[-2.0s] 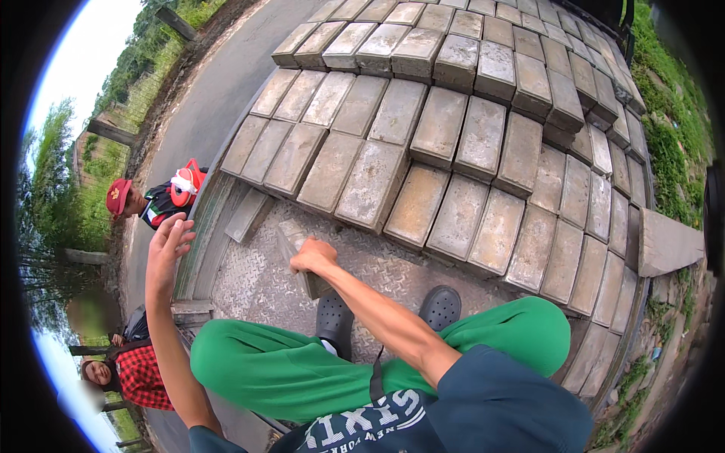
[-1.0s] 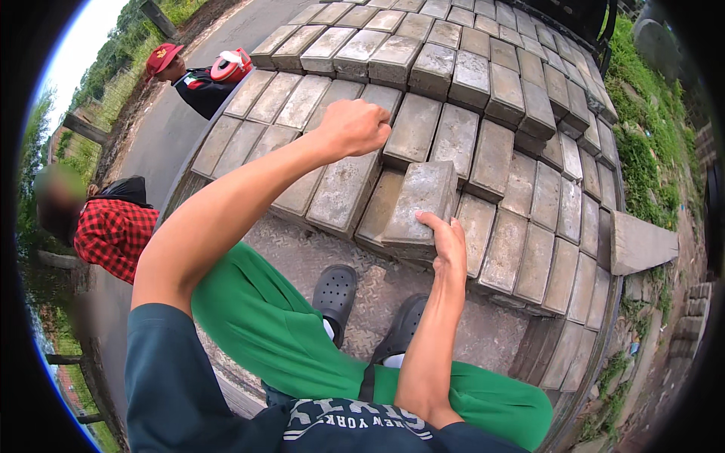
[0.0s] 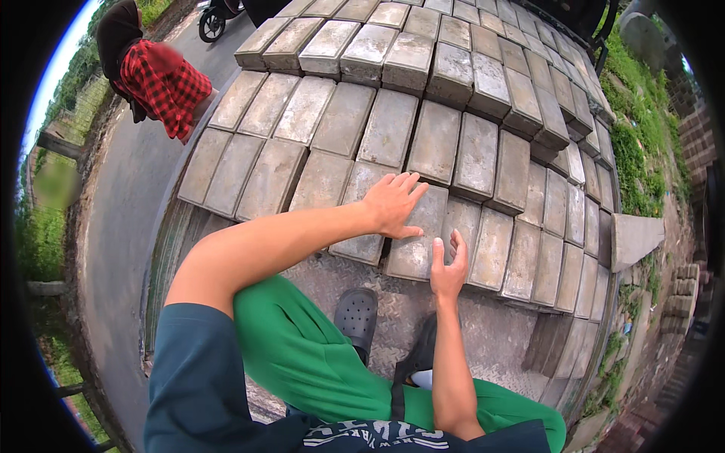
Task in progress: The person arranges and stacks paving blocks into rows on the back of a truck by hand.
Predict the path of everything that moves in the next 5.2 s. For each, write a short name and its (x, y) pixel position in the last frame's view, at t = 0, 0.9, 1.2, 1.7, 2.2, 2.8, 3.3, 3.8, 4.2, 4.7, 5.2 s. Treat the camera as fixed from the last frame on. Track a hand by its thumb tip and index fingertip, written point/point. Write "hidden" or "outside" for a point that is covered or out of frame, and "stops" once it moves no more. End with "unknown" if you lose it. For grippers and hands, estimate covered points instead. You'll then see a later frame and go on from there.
gray paving block with white speckles: (417, 232) (426, 201) (434, 192) (444, 208) (411, 208) (505, 208) stops
pale whitish-gray paving block: (212, 245) (212, 245) (212, 245) (212, 245) (212, 245) (212, 245) (218, 238) (230, 234) (238, 267) (225, 205) (483, 224)
left hand: (420, 233)/(421, 184) (411, 245)/(403, 192) (408, 245)/(402, 195) (405, 277)/(421, 226) (385, 281)/(415, 245) (239, 248)/(222, 243) (234, 254)/(203, 239) (241, 261)/(211, 245) (253, 287)/(219, 282) (243, 244)/(198, 211) (440, 246)/(462, 178)
right hand: (433, 241)/(451, 229) (442, 250)/(440, 239) (445, 256)/(436, 245) (430, 244)/(434, 233) (431, 260)/(438, 246) (411, 188)/(413, 179) (231, 243)/(243, 227) (237, 236)/(251, 227) (234, 247)/(258, 240) (226, 195)/(268, 168) (511, 217)/(485, 228)

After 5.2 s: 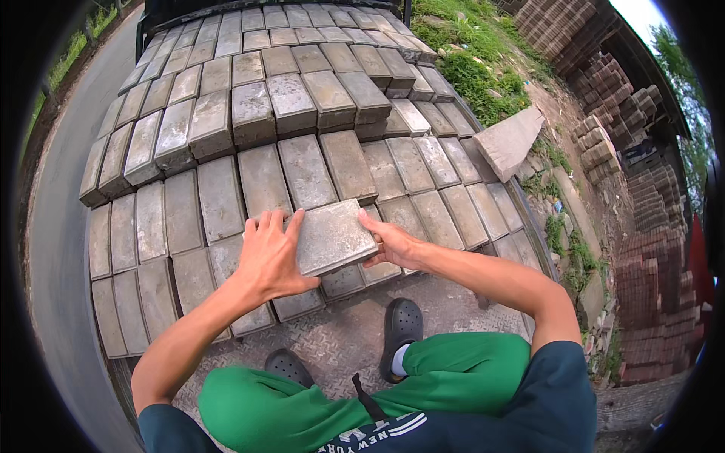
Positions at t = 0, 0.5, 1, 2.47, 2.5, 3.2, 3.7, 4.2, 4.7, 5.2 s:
pale whitish-gray paving block: (333, 237) (394, 254) (410, 227) (398, 215) (398, 214) (399, 220) (391, 189) (381, 171) (377, 161) (377, 161)
left hand: (310, 279)/(292, 210) (363, 273)/(393, 228) (376, 228)/(416, 204) unknown
right hand: (357, 213)/(348, 232) (401, 298)/(410, 231) (401, 256)/(426, 208) (392, 270)/(418, 225) (392, 270)/(419, 225) (385, 256)/(412, 217) (385, 218)/(407, 185) (393, 180)/(398, 173) (387, 175)/(393, 166) (369, 207)/(379, 170)

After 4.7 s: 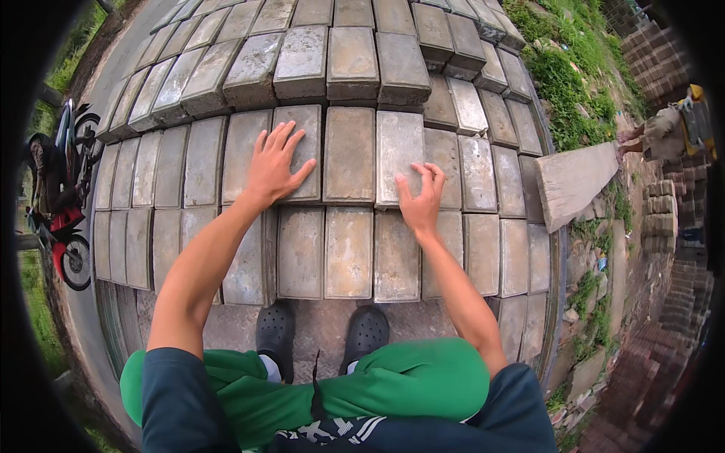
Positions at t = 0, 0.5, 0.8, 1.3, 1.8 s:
left hand: (315, 167)/(304, 130) (354, 208)/(376, 176) (346, 200)/(368, 169) (350, 192)/(370, 173) (377, 281)/(367, 265)
right hand: (406, 178)/(420, 168) (373, 209)/(396, 170) (387, 216)/(417, 186) (462, 398)/(481, 396) (502, 350)/(494, 356)

